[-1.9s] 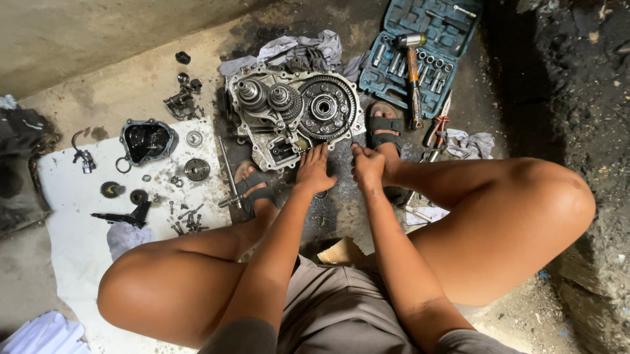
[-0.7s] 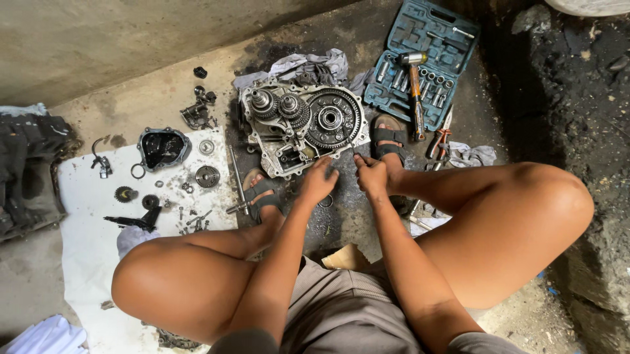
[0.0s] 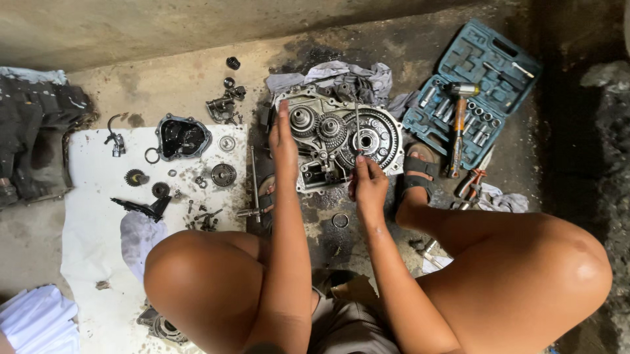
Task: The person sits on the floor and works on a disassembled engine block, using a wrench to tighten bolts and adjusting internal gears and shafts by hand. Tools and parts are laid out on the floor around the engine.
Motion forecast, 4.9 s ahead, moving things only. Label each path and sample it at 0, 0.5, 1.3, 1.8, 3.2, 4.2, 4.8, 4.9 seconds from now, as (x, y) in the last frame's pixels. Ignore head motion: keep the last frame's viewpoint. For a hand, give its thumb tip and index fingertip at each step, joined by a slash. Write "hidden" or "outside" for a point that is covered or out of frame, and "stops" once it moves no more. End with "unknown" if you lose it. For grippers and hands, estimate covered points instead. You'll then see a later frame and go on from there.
screwdriver with dark red handle: (358, 148) (348, 147) (386, 178) (384, 178) (384, 180) (383, 170) (386, 177) (384, 178)
left hand: (283, 115)/(286, 114) (290, 118)/(300, 110) (279, 118)/(274, 104) (306, 126)/(300, 90) (297, 109)/(300, 99) (302, 106)/(294, 98) stops
right hand: (360, 159)/(353, 163) (346, 158)/(341, 162) (386, 180)/(381, 189) (383, 180)/(378, 192) (385, 185)/(383, 194) (382, 175)/(385, 181) (385, 182)/(386, 188) (385, 183)/(383, 190)

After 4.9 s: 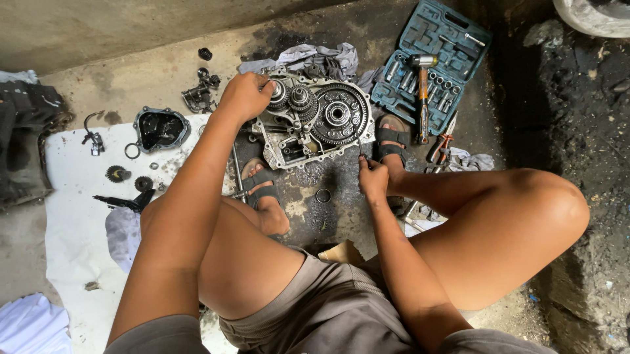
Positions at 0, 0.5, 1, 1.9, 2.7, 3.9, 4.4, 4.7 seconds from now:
screwdriver with dark red handle: (360, 152) (359, 152) (358, 151) (358, 140) (361, 141) (311, 119) (316, 121) (328, 121)
left hand: (273, 86)/(267, 83) (274, 85)/(267, 82) (272, 85)/(263, 82) (275, 79)/(270, 88) (278, 87)/(269, 85) (277, 85)/(269, 80) (275, 86)/(269, 77) (275, 92)/(259, 61)
right hand: (361, 157)/(361, 165) (360, 157)/(359, 166) (357, 154)/(352, 167) (357, 143)/(356, 154) (359, 146)/(358, 150) (311, 126)/(313, 121) (313, 127)/(314, 126) (328, 133)/(327, 132)

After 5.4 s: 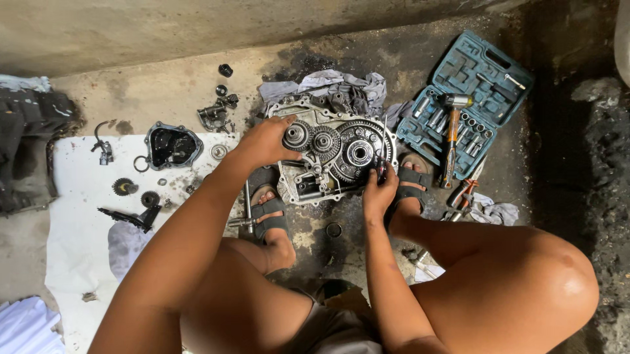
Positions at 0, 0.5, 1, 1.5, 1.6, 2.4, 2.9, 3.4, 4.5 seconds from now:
screwdriver with dark red handle: (382, 160) (384, 155) (384, 155) (384, 155) (384, 155) (381, 164) (383, 173) (393, 166) (444, 145)
left hand: (298, 161)/(294, 114) (300, 164)/(303, 125) (296, 168)/(307, 128) (298, 169)/(309, 129) (297, 169)/(309, 129) (275, 157)/(258, 135) (257, 170)/(236, 140) (168, 178)/(144, 156) (310, 144)/(296, 114)
right hand: (373, 171)/(387, 163) (317, 168)/(334, 132) (314, 167)/(328, 134) (316, 168)/(331, 134) (316, 168)/(331, 133) (375, 174)/(392, 158) (377, 173)/(372, 180) (384, 161)/(380, 162) (442, 155)/(453, 139)

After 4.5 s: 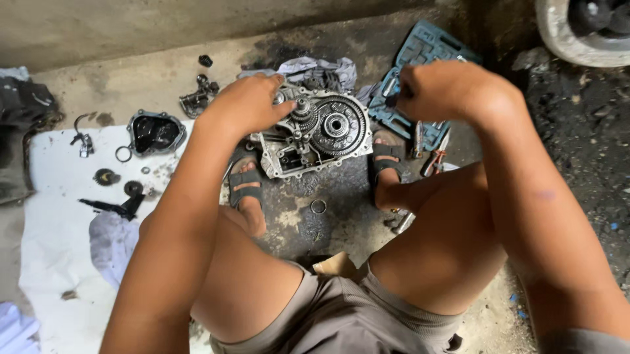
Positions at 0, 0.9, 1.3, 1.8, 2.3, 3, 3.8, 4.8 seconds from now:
screwdriver with dark red handle: (404, 90) (363, 103) (359, 100) (344, 93) (343, 97) (350, 105) (354, 101) (368, 97)
left hand: (289, 108)/(274, 84) (276, 112)/(270, 107) (271, 109)/(268, 107) (269, 108)/(267, 102) (268, 109)/(267, 99) (270, 109)/(270, 90) (268, 109)/(271, 88) (290, 129)/(295, 105)
right hand: (405, 106)/(414, 94) (380, 109)/(376, 102) (370, 102)/(372, 91) (351, 101)/(353, 89) (351, 100)/(356, 91) (360, 111)/(367, 104) (365, 105)/(370, 97) (377, 99)/(387, 93)

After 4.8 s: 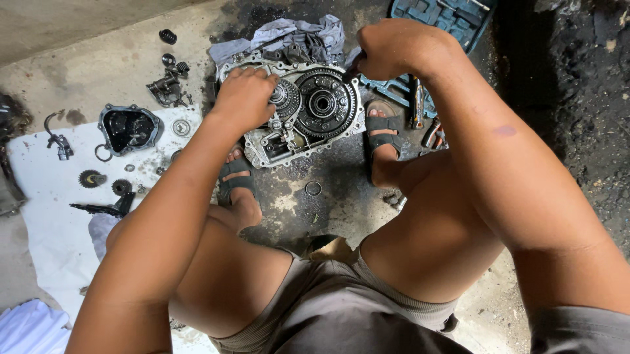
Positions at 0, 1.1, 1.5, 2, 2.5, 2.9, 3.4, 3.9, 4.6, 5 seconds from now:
screwdriver with dark red handle: (351, 71) (351, 87) (352, 86) (353, 85) (358, 88) (358, 88) (360, 81) (339, 84) (320, 70) (320, 73)
left hand: (270, 110)/(272, 81) (276, 122)/(280, 83) (274, 122)/(280, 81) (273, 120)/(281, 80) (275, 121)/(278, 79) (277, 123)/(284, 81) (278, 123)/(287, 81) (280, 120)/(285, 77) stops
right hand: (364, 70)/(377, 59) (367, 84)/(376, 78) (367, 83)/(374, 74) (366, 84)/(377, 74) (376, 83)/(383, 76) (372, 83)/(383, 74) (378, 79)/(384, 71) (344, 88)/(357, 72) (330, 73)/(329, 63) (327, 71)/(332, 57)

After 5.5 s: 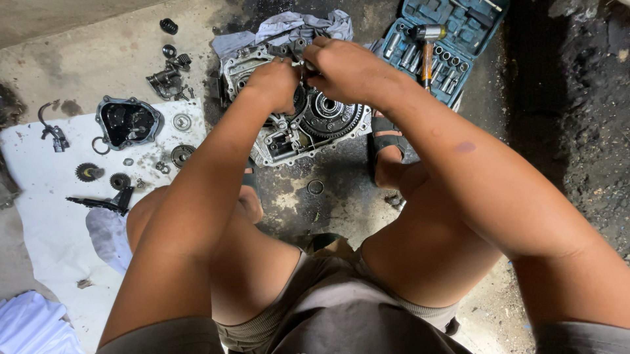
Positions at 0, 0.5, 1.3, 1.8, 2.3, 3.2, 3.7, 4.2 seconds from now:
screwdriver with dark red handle: (309, 75) (299, 59) (298, 59) (293, 56) (304, 60) (339, 45) (349, 48) (339, 56)
left hand: (286, 112)/(290, 80) (290, 110)/(278, 84) (288, 110)/(279, 82) (290, 116)/(283, 84) (287, 116)/(281, 87) (278, 115)/(284, 85) (277, 119)/(286, 83) (273, 118)/(285, 84)
right hand: (313, 82)/(307, 61) (301, 61)/(298, 36) (302, 57)/(296, 31) (296, 56)/(291, 30) (305, 59)/(305, 36) (344, 40)/(346, 11) (355, 42)/(359, 20) (342, 45)/(346, 22)

